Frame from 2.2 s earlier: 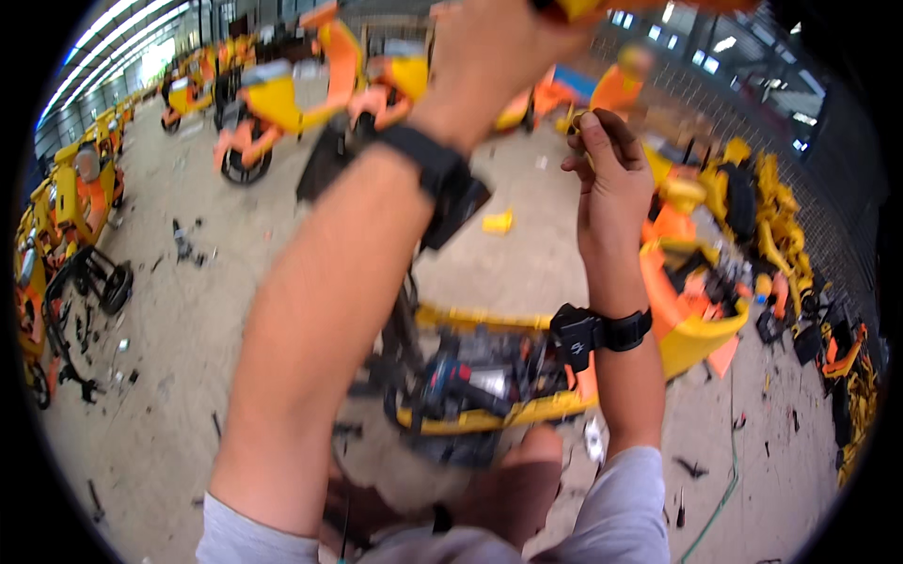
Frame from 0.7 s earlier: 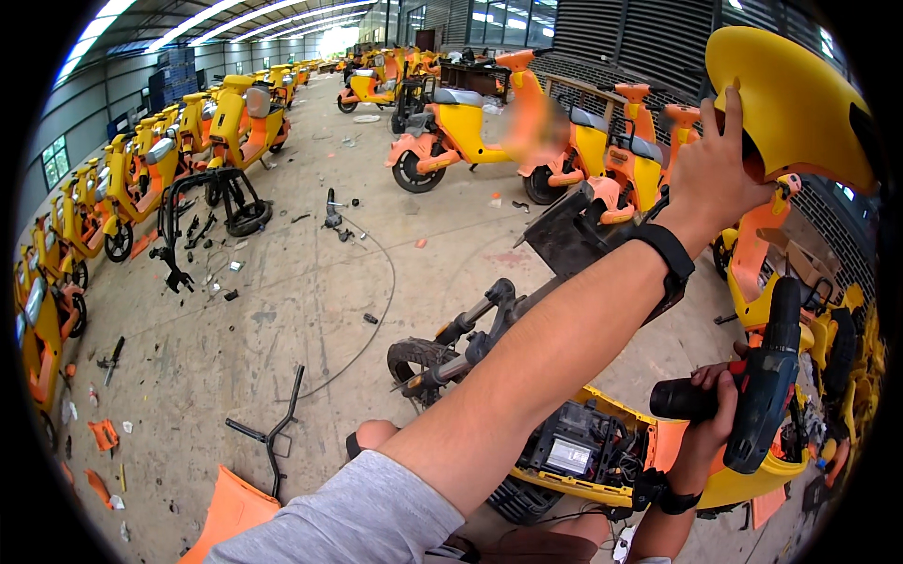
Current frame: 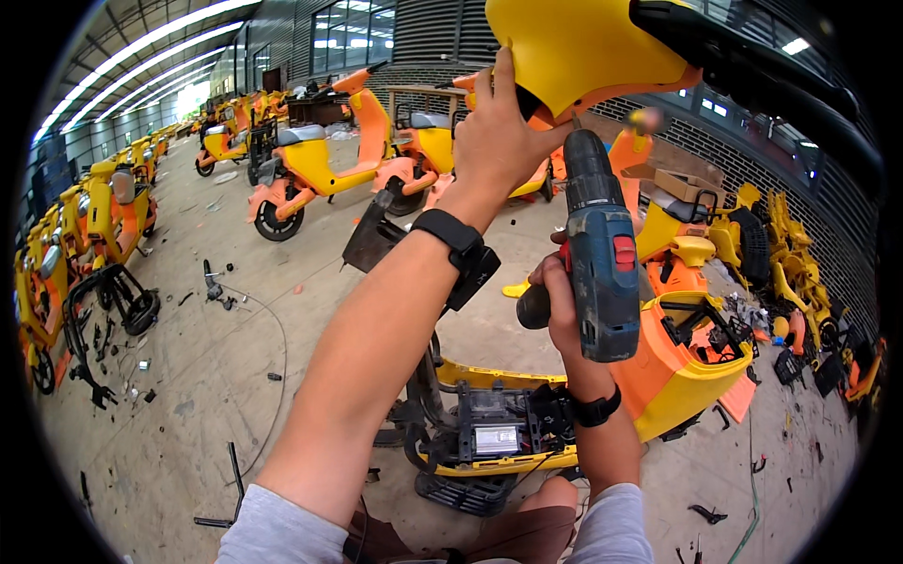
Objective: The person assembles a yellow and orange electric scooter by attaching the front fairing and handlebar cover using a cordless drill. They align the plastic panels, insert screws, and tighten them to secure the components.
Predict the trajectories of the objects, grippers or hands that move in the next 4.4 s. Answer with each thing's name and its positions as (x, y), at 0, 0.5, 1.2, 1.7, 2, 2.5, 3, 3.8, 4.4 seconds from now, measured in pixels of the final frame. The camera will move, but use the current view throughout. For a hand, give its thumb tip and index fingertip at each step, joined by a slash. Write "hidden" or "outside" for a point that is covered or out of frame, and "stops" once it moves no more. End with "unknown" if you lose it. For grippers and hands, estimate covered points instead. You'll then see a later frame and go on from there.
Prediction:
blue and black cordless drill: (598, 261) (595, 245) (612, 240) (624, 238) (635, 240) (624, 243) (635, 281) (576, 407) (472, 411)
left hand: (571, 129)/(505, 48) (569, 130)/(505, 49) (571, 122)/(508, 49) (573, 122)/(508, 49) (572, 127)/(506, 51) (574, 128)/(508, 53) (569, 125)/(508, 55) (524, 430)/(540, 366) (464, 456)/(470, 416)
right hand: (552, 267)/(547, 251) (554, 249)/(555, 227) (564, 242)/(563, 232) (571, 239)/(567, 227) (587, 241)/(581, 220) (577, 240)/(569, 225) (592, 285)/(587, 258) (563, 402)/(540, 374) (630, 451)/(627, 445)

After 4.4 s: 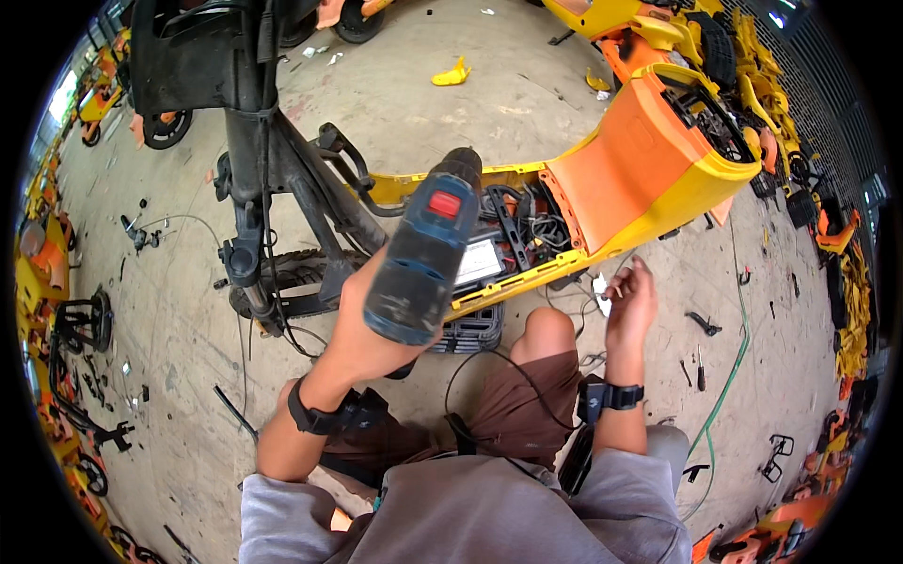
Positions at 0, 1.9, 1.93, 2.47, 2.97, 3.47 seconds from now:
blue and black cordless drill: (426, 251) (385, 241) (382, 243) (336, 239) (435, 283) (556, 397)
left hand: (437, 326)/(426, 259) (430, 314)/(430, 288) (432, 314)/(432, 292) (388, 320)/(371, 241) (465, 328)/(454, 273) (511, 406)/(497, 327)
right hand: (643, 263)/(635, 253) (532, 321)/(539, 321) (533, 320)/(539, 320) (556, 316)/(548, 313) (585, 295)/(576, 302) (574, 310)/(575, 321)

